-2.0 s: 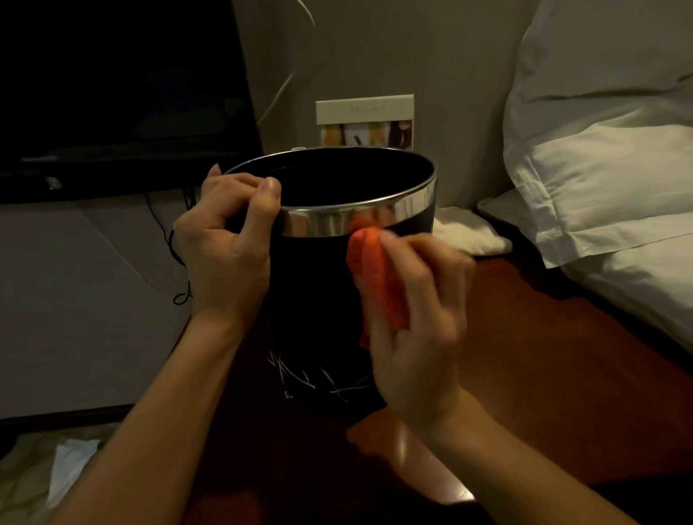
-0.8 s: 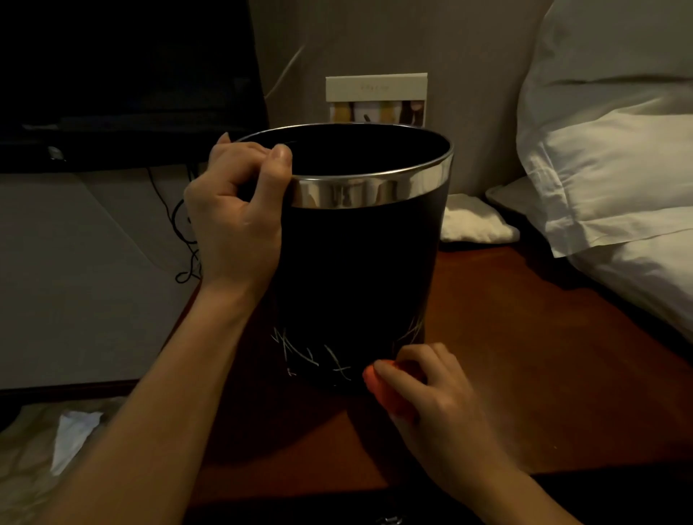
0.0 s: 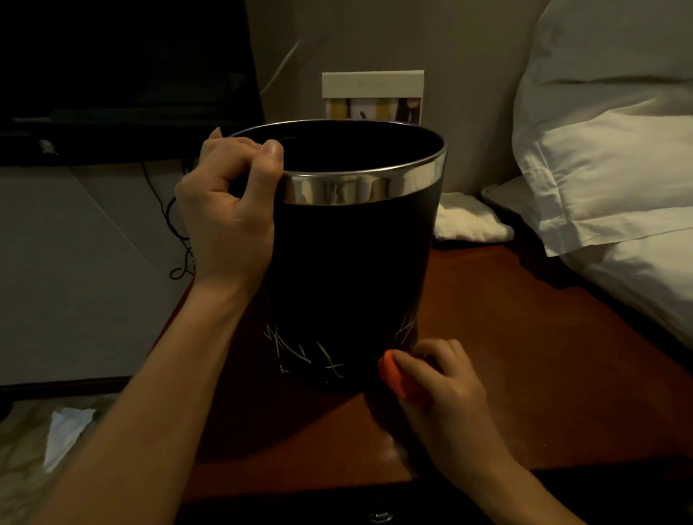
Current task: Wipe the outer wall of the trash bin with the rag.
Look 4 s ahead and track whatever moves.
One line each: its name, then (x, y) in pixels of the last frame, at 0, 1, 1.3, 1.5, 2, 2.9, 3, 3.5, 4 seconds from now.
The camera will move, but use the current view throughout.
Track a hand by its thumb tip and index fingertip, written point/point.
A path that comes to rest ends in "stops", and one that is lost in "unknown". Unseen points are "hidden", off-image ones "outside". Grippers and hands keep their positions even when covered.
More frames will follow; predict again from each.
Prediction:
orange-red rag: (400, 377) (397, 374) (417, 377) (443, 378) (448, 386) (385, 348) (408, 283) (341, 386) (334, 395)
left hand: (265, 149)/(276, 183) (264, 145)/(277, 180) (246, 126)/(270, 151) (260, 130)/(284, 158) (303, 139)/(310, 173) (256, 140)/(267, 180) stops
right hand: (388, 371)/(391, 347) (388, 377)/(387, 343) (403, 375)/(404, 342) (423, 373)/(430, 341) (430, 381)/(437, 344) (379, 337)/(393, 302) (395, 278)/(419, 247) (346, 378)/(343, 349) (332, 408)/(327, 385)

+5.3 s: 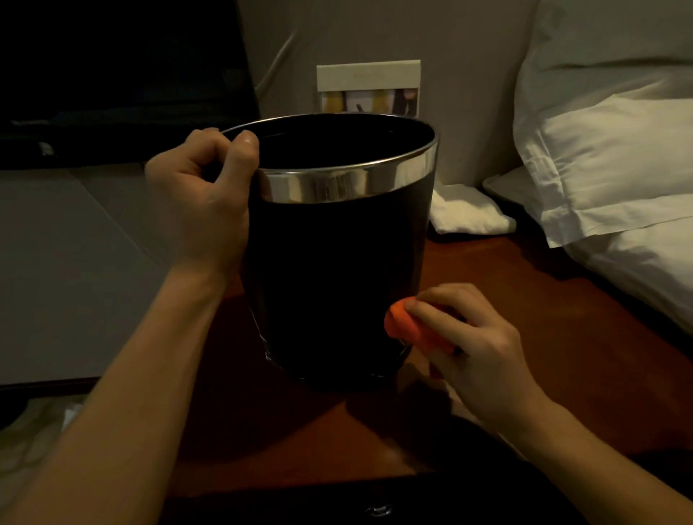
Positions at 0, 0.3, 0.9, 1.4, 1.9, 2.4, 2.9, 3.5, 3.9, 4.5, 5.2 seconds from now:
black trash bin with silver rim: (332, 249) (331, 250) (338, 252) (332, 249) (333, 249) (333, 247) (335, 244) (341, 247) (348, 249) (344, 246) (340, 246)
orange-red rag: (412, 326) (401, 369) (436, 365) (398, 339) (386, 362) (360, 335) (334, 325) (353, 364) (371, 352) (349, 368) (397, 297)
left hand: (242, 136)/(251, 183) (243, 136)/(254, 178) (354, 146)/(353, 180) (304, 140)/(299, 185) (275, 137)/(289, 199) (263, 131)/(294, 189) (264, 113)/(286, 181) (262, 110)/(264, 181) (371, 141)/(362, 188) (286, 132)/(283, 181) (287, 128)/(286, 180)
right hand: (410, 335)/(409, 308) (402, 378)/(391, 347) (419, 369)/(428, 322) (393, 330)/(400, 293) (376, 360)/(383, 322) (362, 325)/(369, 286) (337, 324)/(335, 288) (348, 366)/(347, 332) (367, 355)/(370, 316) (352, 359)/(352, 333) (392, 278)/(412, 239)

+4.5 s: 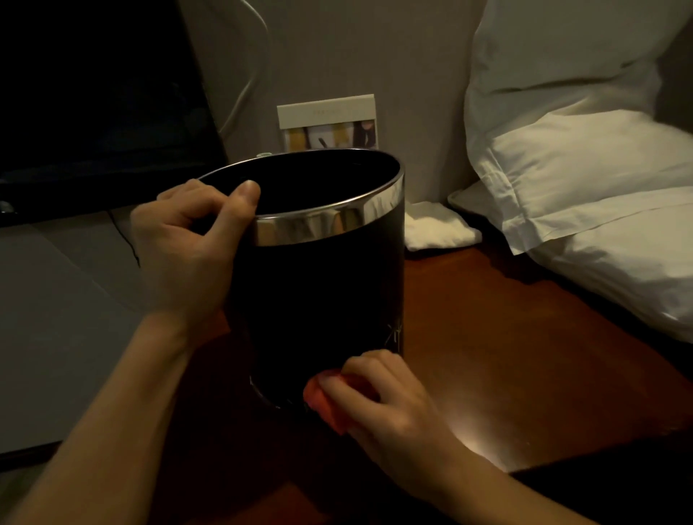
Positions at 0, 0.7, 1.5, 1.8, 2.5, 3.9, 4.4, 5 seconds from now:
black trash bin with silver rim: (312, 281) (307, 282) (304, 284) (296, 287) (302, 286) (302, 287) (308, 287) (299, 290)
orange-red rag: (331, 399) (369, 324) (371, 315) (364, 369) (387, 270) (332, 394) (384, 401) (326, 425)
left hand: (245, 182)/(246, 227) (245, 178)/(248, 227) (236, 182)/(240, 227) (284, 177)/(288, 226) (265, 181)/(264, 230) (264, 183)/(265, 231) (220, 166)/(236, 217) (282, 187)/(276, 223)
right hand: (334, 390)/(331, 364) (363, 306)/(377, 267) (354, 324)/(369, 281) (351, 367)/(359, 323) (369, 269)/(390, 233) (331, 390)/(328, 364) (372, 410)/(375, 363) (333, 425)/(317, 401)

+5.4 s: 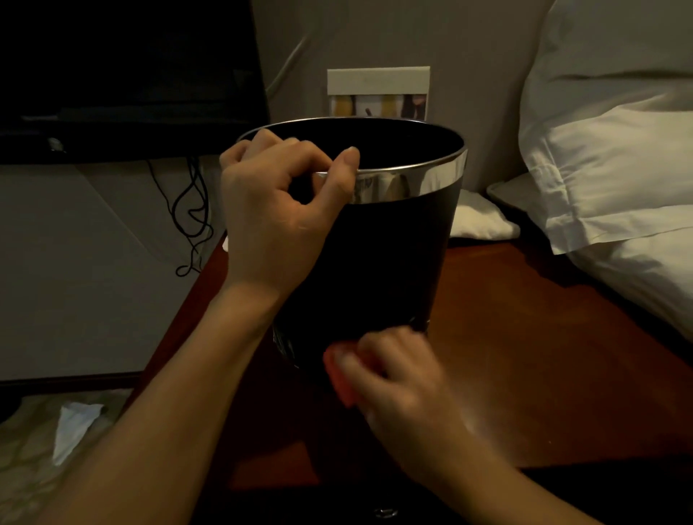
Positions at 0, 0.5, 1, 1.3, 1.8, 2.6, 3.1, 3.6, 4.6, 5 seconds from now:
orange-red rag: (345, 372) (380, 363) (455, 367) (482, 349) (470, 392) (466, 408) (454, 401) (447, 388) (402, 364) (435, 327)
left hand: (346, 143)/(334, 184) (304, 128)/(303, 178) (292, 120)/(296, 170) (295, 115)/(303, 172) (290, 121)/(292, 168) (287, 116)/(290, 167) (321, 131)/(324, 176) (276, 110)/(300, 170) (324, 127)/(318, 194) (320, 127)/(314, 191)
right hand: (350, 369)/(345, 346) (382, 368)/(374, 341) (442, 347)/(455, 319) (460, 360)/(482, 318) (458, 371)/(471, 317) (443, 407)/(460, 400) (419, 411)/(450, 364) (412, 405)/(449, 347) (377, 376)/(394, 346) (418, 320)/(434, 311)

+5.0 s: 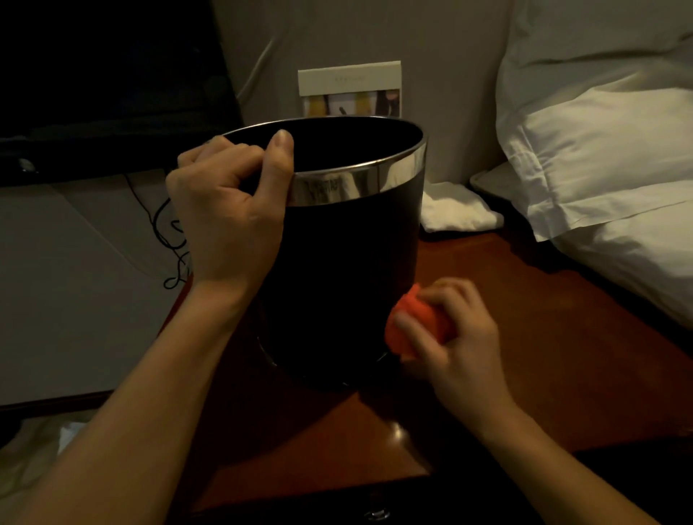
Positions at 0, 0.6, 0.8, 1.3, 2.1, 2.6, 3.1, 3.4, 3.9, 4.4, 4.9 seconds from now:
orange-red rag: (415, 325) (397, 368) (369, 378) (448, 341) (406, 349) (407, 310) (397, 343) (429, 332) (416, 347) stops
left hand: (273, 132)/(276, 198) (269, 127)/(278, 182) (268, 121)/(278, 179) (244, 129)/(259, 175) (258, 133)/(267, 182) (246, 143)/(254, 185) (249, 144)/(251, 187) (247, 143)/(249, 187) (245, 136)/(252, 181) (374, 150)/(363, 180) (315, 152)/(305, 181)
right hand: (398, 319)/(414, 309) (379, 368)/(389, 350) (351, 383)/(357, 368) (429, 338)/(445, 309) (393, 338)/(401, 314) (386, 296)/(397, 275) (380, 345)/(389, 327) (419, 324)/(422, 307) (400, 331)/(412, 313) (395, 327)/(407, 311) (402, 330)/(409, 313)

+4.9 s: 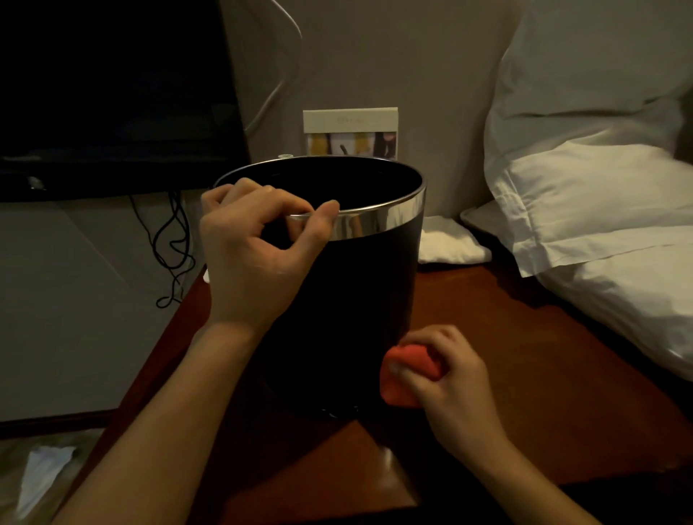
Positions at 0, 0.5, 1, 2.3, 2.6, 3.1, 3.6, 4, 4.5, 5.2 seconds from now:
orange-red rag: (408, 373) (417, 342) (425, 340) (422, 265) (403, 343) (403, 383) (398, 385) (405, 396) (406, 377) (398, 386)
left hand: (321, 195)/(311, 219) (299, 179)/(296, 215) (280, 176)/(283, 214) (313, 187)/(306, 217) (303, 186)/(297, 220) (293, 179)/(293, 217) (290, 176)/(293, 216) (275, 160)/(285, 198) (348, 211)/(328, 220) (290, 177)/(288, 217)
right hand: (393, 358)/(401, 342) (401, 340)/(408, 323) (406, 340)/(412, 324) (400, 250)/(415, 232) (383, 320)/(395, 303) (391, 375)/(398, 361) (380, 380)/(389, 369) (386, 385)/(396, 368) (387, 362)/(402, 345) (377, 361)/(393, 346)

